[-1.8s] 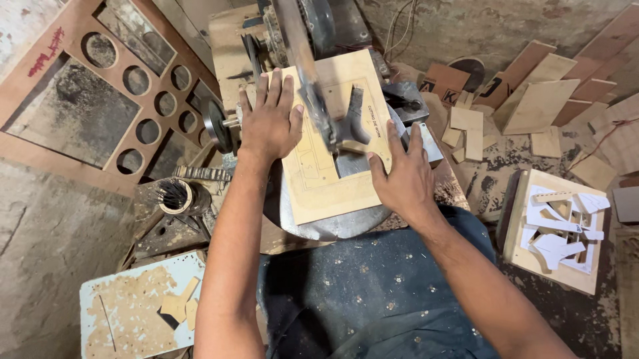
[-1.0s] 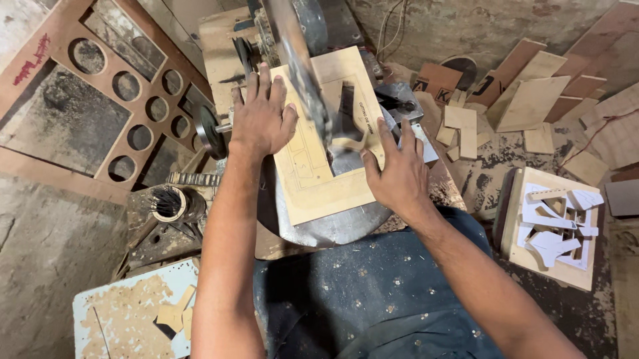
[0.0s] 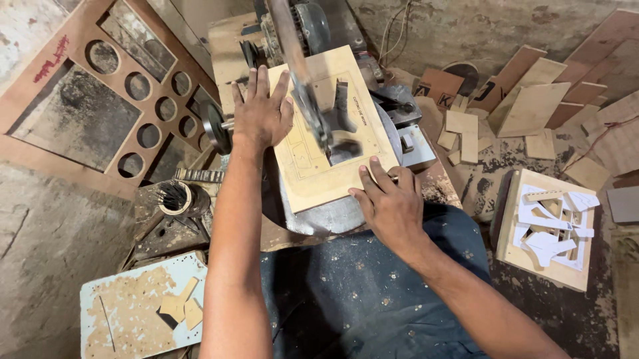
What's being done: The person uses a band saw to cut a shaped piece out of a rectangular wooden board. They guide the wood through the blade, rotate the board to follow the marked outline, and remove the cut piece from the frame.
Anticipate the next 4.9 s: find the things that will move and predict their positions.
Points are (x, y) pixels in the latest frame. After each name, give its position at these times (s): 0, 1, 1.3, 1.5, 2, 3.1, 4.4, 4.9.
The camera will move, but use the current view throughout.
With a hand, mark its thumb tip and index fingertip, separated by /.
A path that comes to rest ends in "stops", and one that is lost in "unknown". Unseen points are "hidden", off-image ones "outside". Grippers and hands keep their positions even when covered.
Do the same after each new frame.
rectangular plywood board with cutouts: (326, 130) (315, 144) (301, 147) (294, 155) (290, 160) (286, 153) (287, 154) (285, 162)
left hand: (287, 102)/(283, 71) (271, 130)/(255, 103) (258, 152)/(234, 128) (268, 186)/(230, 166) (303, 212)/(255, 172) (303, 201)/(252, 164) (304, 204)/(252, 168) (307, 211)/(255, 186)
right hand: (351, 193)/(362, 170) (357, 191)/(369, 160) (352, 183)/(362, 151) (348, 171)/(350, 145) (350, 158)/(347, 139) (348, 146)/(343, 122) (346, 180)/(350, 153) (351, 174)/(349, 148)

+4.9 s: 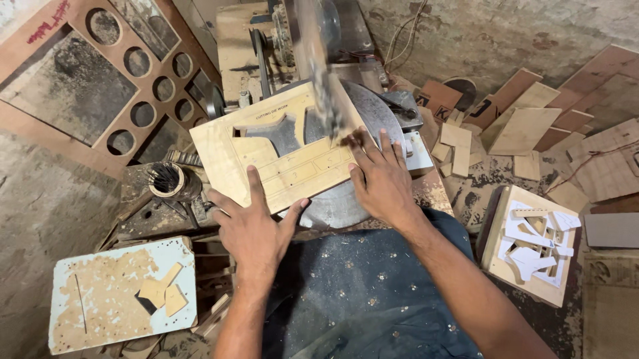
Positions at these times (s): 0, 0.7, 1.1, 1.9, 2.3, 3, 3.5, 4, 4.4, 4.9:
rectangular plywood board with cutouts: (284, 148) (277, 160) (296, 184) (316, 195) (314, 191) (309, 185) (312, 184) (314, 181) stops
left hand: (304, 203)/(248, 170) (300, 233)/(255, 202) (362, 289)/(301, 256) (315, 260)/(336, 221) (315, 256)/(334, 217) (312, 251)/(329, 212) (311, 246)/(332, 209) (315, 240)/(332, 205) (311, 241)/(332, 205) (316, 242)/(336, 208)
right hand: (353, 167)/(353, 140) (356, 160)/(349, 132) (348, 150)/(341, 127) (345, 146)/(346, 142) (342, 140)/(345, 111) (341, 139)/(337, 105) (340, 138)/(335, 106) (341, 136)/(342, 120) (343, 137)/(343, 129) (355, 143)/(355, 130)

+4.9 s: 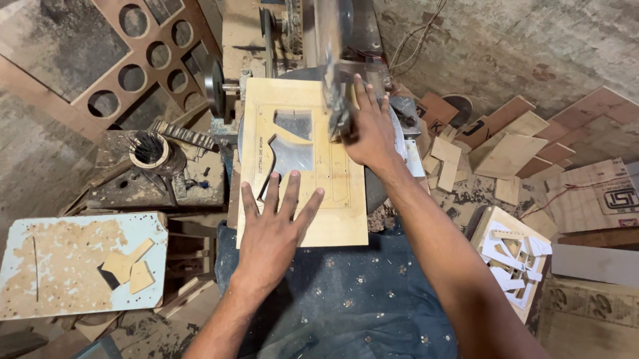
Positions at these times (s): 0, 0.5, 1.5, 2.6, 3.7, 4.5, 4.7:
left hand: (293, 220)/(319, 187) (286, 222)/(319, 187) (331, 250)/(316, 190) stops
right hand: (347, 128)/(350, 115) (350, 132)/(346, 94) (353, 144)/(347, 83) (346, 130)/(339, 99) (344, 124)/(344, 117) (350, 136)/(351, 111) (391, 111)/(392, 91)

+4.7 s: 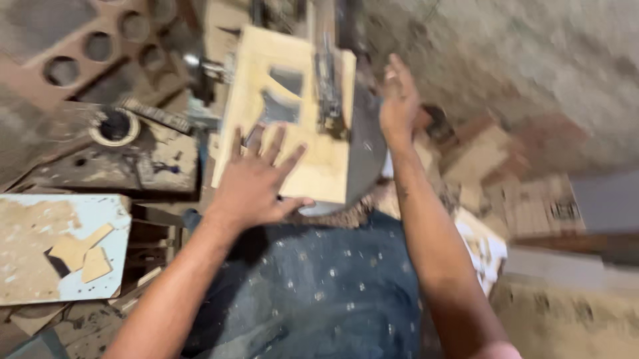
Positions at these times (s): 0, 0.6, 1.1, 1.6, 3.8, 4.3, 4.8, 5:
rectangular plywood board with cutouts: (287, 115) (301, 121) (304, 150) (310, 164) hidden hidden (300, 145) (279, 138)
narrow plywood strip with printed markings: hidden hidden hidden (301, 146) (61, 239) stops
left hand: (312, 199)/(303, 141) (321, 210)/(314, 151) (283, 221)/(319, 179) (285, 242)/(331, 174) unknown
right hand: (384, 70)/(387, 53) (394, 129)/(404, 114) (371, 224)/(359, 214) (309, 211)/(326, 179) outside outside (99, 132)/(85, 109) (331, 116)/(331, 97)

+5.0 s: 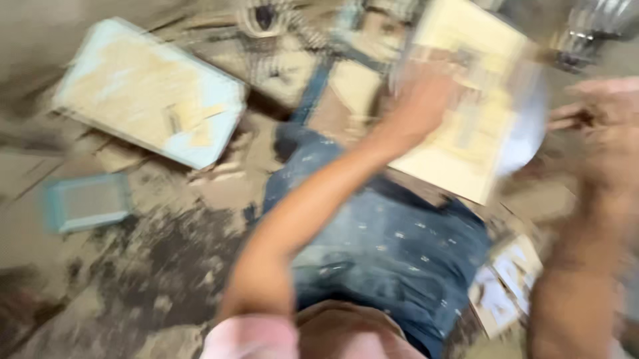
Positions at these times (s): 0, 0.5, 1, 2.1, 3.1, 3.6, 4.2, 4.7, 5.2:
rectangular plywood board with cutouts: (459, 100) (458, 112) (562, 82) (486, 92) (444, 85) (429, 89) stops
saw upper arm with metal blade clamp: (575, 29) (575, 29) (575, 29) (575, 29) (575, 29) (575, 29) (563, 23) (599, 16) (579, 41)
left hand: (449, 87)/(453, 71) (420, 157)/(398, 145) (494, 105)/(500, 97) (501, 97)/(508, 95) (441, 107)/(449, 66) (477, 104)/(490, 62) (480, 104)/(483, 87) (483, 104)/(493, 94) (467, 79)/(464, 32)
right hand: (557, 100)/(565, 80) (504, 161)/(501, 162) (552, 131)/(497, 140) (539, 119)/(515, 115) (593, 68)/(571, 50) (563, 100)/(584, 71) outside/(559, 24) (520, 88)/(556, 61) outside

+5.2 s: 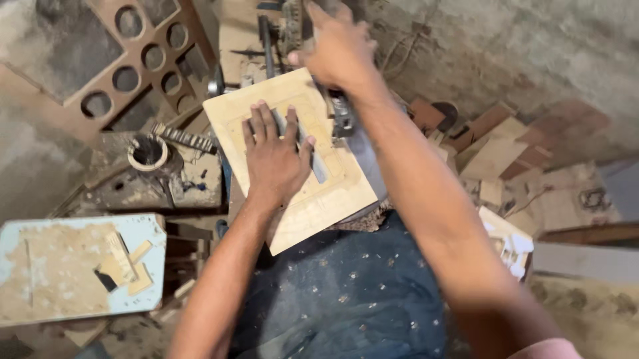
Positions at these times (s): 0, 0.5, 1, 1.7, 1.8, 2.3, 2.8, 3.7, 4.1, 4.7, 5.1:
rectangular plywood board with cutouts: (288, 158) (283, 149) (285, 148) (286, 142) (286, 141) (287, 139) (285, 138) stops
left hand: (311, 138)/(289, 106) (310, 135)/(311, 108) (310, 135)/(312, 109) (313, 132)/(306, 102) (314, 148)/(298, 114) (313, 219)/(276, 162) (312, 216)/(272, 161) (310, 215)/(271, 161) (306, 219)/(268, 162) (307, 214)/(268, 159) (306, 211)/(268, 157)
right hand: (298, 54)/outside (399, 166)/(407, 135) (408, 142)/(407, 138) (342, 162)/(340, 136) (342, 162)/(342, 137) (343, 163)/(343, 142) (341, 163)/(343, 135) (341, 158)/(341, 136) (337, 162)/(336, 137) (335, 160)/(336, 137) (335, 157)/(336, 130)

